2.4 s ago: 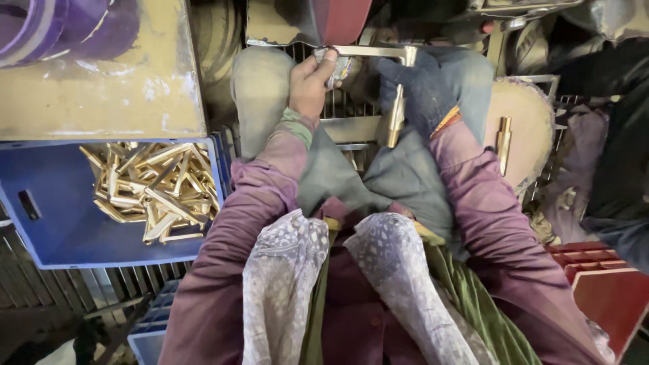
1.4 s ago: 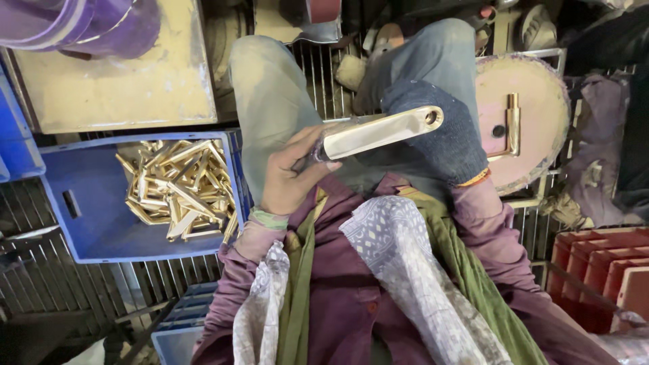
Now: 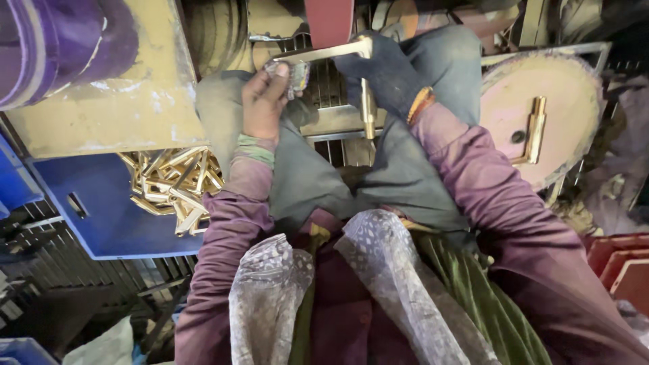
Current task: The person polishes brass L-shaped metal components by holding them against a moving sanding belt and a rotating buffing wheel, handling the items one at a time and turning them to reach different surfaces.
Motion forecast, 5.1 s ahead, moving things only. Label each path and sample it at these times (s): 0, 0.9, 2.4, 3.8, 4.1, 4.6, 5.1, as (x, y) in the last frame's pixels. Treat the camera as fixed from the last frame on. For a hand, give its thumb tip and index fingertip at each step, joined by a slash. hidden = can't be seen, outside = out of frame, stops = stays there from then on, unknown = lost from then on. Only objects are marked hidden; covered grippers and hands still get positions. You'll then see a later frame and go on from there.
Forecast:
L-shaped brass handle: (343, 51) (361, 46) (365, 104) (367, 214) (358, 217) (345, 192) (339, 98)
small folded patterned cloth pad: (293, 75) (313, 71) (318, 91) (325, 197) (318, 193) (313, 146) (307, 84)
left hand: (284, 69)/(293, 65) (302, 63)/(312, 61) (311, 82)/(326, 76) (323, 200)/(338, 184) (315, 194)/(334, 176) (297, 145)/(313, 128) (303, 72)/(316, 70)
right hand: (341, 64)/(349, 63) (359, 56)/(362, 57) (357, 145)/(356, 132) (364, 254)/(368, 222) (366, 239)/(367, 221) (383, 195)/(385, 183) (369, 99)/(380, 97)

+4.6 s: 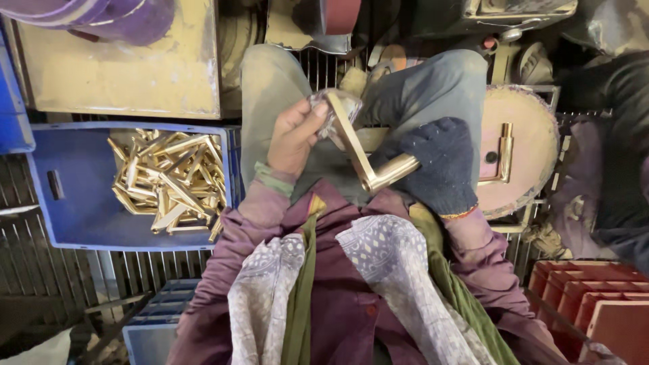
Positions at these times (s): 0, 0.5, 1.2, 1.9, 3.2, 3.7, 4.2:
L-shaped brass handle: (358, 157) (359, 85) (358, 76) (349, 70) (348, 72) (392, 165) (376, 170)
small folded patterned cloth pad: (335, 112) (330, 73) (330, 77) (327, 82) (327, 71) (338, 120) (324, 133)
left hand: (321, 107)/(337, 96) (329, 61)/(340, 62) (325, 59)/(334, 56) (319, 62)/(326, 67) (324, 58)/(331, 54) (343, 132)/(349, 110) (332, 146)/(337, 122)
right hand: (392, 164)/(397, 148) (388, 82)/(398, 82) (389, 74)/(401, 68) (376, 70)/(386, 59) (383, 68)/(391, 62) (434, 122)/(431, 116) (387, 150)/(392, 131)

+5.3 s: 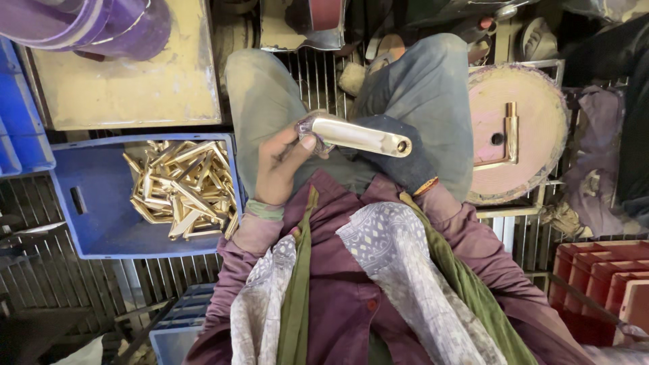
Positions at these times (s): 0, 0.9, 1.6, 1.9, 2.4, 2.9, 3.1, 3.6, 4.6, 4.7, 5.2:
L-shaped brass handle: (367, 139) (366, 137) (365, 137) (351, 101) (335, 41) (332, 39) (334, 42) (334, 40) (330, 145) (337, 153) (341, 157)
small folded patterned cloth pad: (309, 130) (305, 134) (305, 134) (296, 108) (287, 60) (284, 57) (285, 58) (283, 56) (303, 88) (298, 92) (292, 119)
left hand: (312, 139)/(323, 117) (308, 142)/(318, 122) (312, 149)/(316, 120) (297, 113)/(304, 95) (277, 43)/(287, 46) (271, 39)/(286, 44) (272, 40)/(286, 44) (270, 37)/(284, 45) (291, 83)/(312, 79) (284, 88)/(306, 78) (271, 114)/(294, 105)
right hand: (357, 149)/(359, 127) (361, 140)/(360, 127) (362, 138)/(360, 125) (352, 116)/(358, 100) (330, 63)/(338, 74) (328, 58)/(336, 68) (327, 60)/(336, 69) (326, 56)/(333, 60) (319, 197)/(316, 177) (324, 202)/(321, 183) (332, 195)/(329, 183)

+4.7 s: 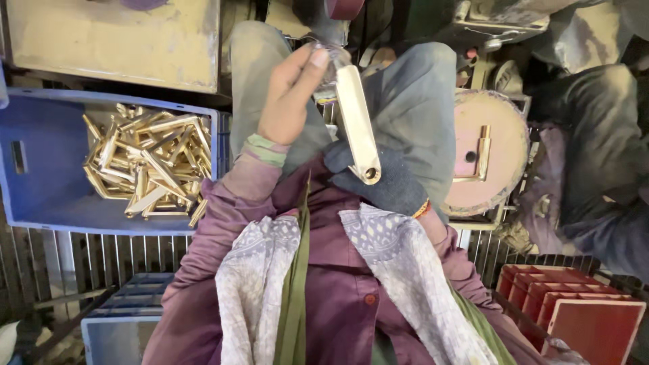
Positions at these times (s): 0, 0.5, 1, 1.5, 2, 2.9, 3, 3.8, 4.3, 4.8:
L-shaped brass handle: (359, 130) (361, 135) (323, 141) (259, 139) (131, 196) hidden hidden hidden hidden hidden
small folded patterned cloth pad: (331, 61) (318, 89) (304, 92) (240, 102) (223, 157) (209, 202) (207, 189) (310, 112) (332, 113) (342, 110)
left hand: (320, 53)/(339, 49) (300, 79)/(321, 76) (292, 95)/(316, 80) (229, 114)/(234, 90) (139, 198)/(125, 200) (192, 192)/(196, 193) (191, 180)/(197, 181) (317, 107)/(316, 109) (339, 105)/(337, 108) (347, 103)/(347, 105)
right hand: (335, 180)/(336, 159) (345, 173)/(345, 159) (343, 175)/(344, 157) (298, 164)/(289, 140) (311, 139)/(313, 133) (306, 140)/(308, 134) (307, 139)/(309, 133) (407, 97)/(417, 85) (454, 179)/(459, 165) (457, 164)/(456, 164)

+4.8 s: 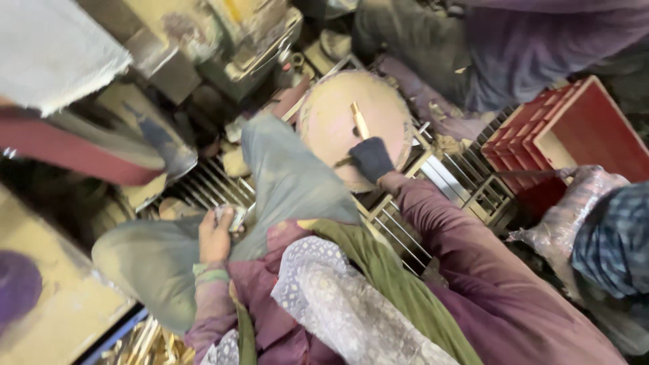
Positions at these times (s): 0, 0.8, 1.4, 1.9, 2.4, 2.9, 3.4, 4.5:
L-shaped brass handle: (362, 130) (354, 130) (330, 124) (262, 219) (197, 194) (185, 191) (183, 190) (191, 180)
small folded patterned cloth pad: (232, 216) (232, 217) (233, 238) (176, 270) (146, 251) (136, 243) (134, 244) (152, 221)
left hand: (229, 210)/(234, 209) (231, 210)/(233, 209) (217, 234)/(231, 227) (157, 277)/(182, 249) (148, 255)/(145, 236) (134, 237)/(133, 229) (132, 236)/(137, 233) (131, 221)/(149, 214)
right hand: (352, 157)/(352, 157) (347, 143)/(344, 149) (317, 194)/(316, 167) (259, 260)/(251, 237) (192, 211)/(189, 208) (190, 214)/(191, 200) (187, 213)/(182, 204) (185, 208)/(188, 198)

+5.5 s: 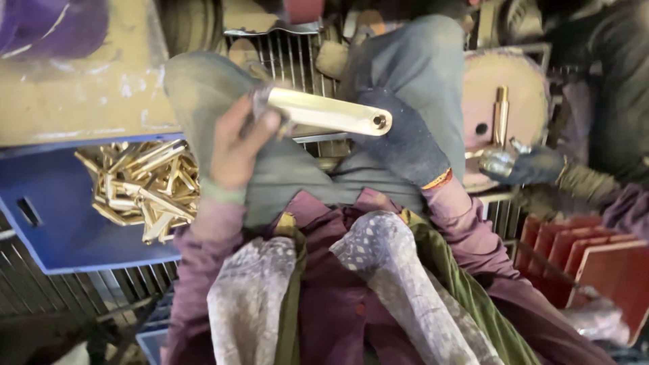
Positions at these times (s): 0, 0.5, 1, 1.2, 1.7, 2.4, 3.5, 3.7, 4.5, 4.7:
L-shaped brass handle: (340, 115) (314, 76) (307, 35) (306, 34) (303, 35) (303, 35) (351, 138) (353, 118) (345, 32) (337, 33)
small folded patterned cloth pad: (270, 107) (249, 86) (249, 54) (249, 54) (247, 53) (249, 53) (269, 120) (271, 108) (296, 53) (290, 58)
left hand: (275, 117)/(281, 94) (252, 94)/(258, 72) (236, 36)/(250, 33) (235, 33)/(248, 32) (233, 31)/(248, 36) (234, 31)/(252, 40) (283, 139)/(287, 100) (288, 128)/(294, 89) (288, 46)/(301, 42) (280, 47)/(293, 44)
right hand: (354, 134)/(358, 99) (328, 97)/(329, 68) (311, 62)/(319, 61) (309, 59)/(317, 59) (307, 60)/(312, 60) (306, 60)/(311, 54) (363, 164)/(367, 127) (369, 146)/(372, 113) (347, 47)/(345, 45) (336, 46)/(342, 46)

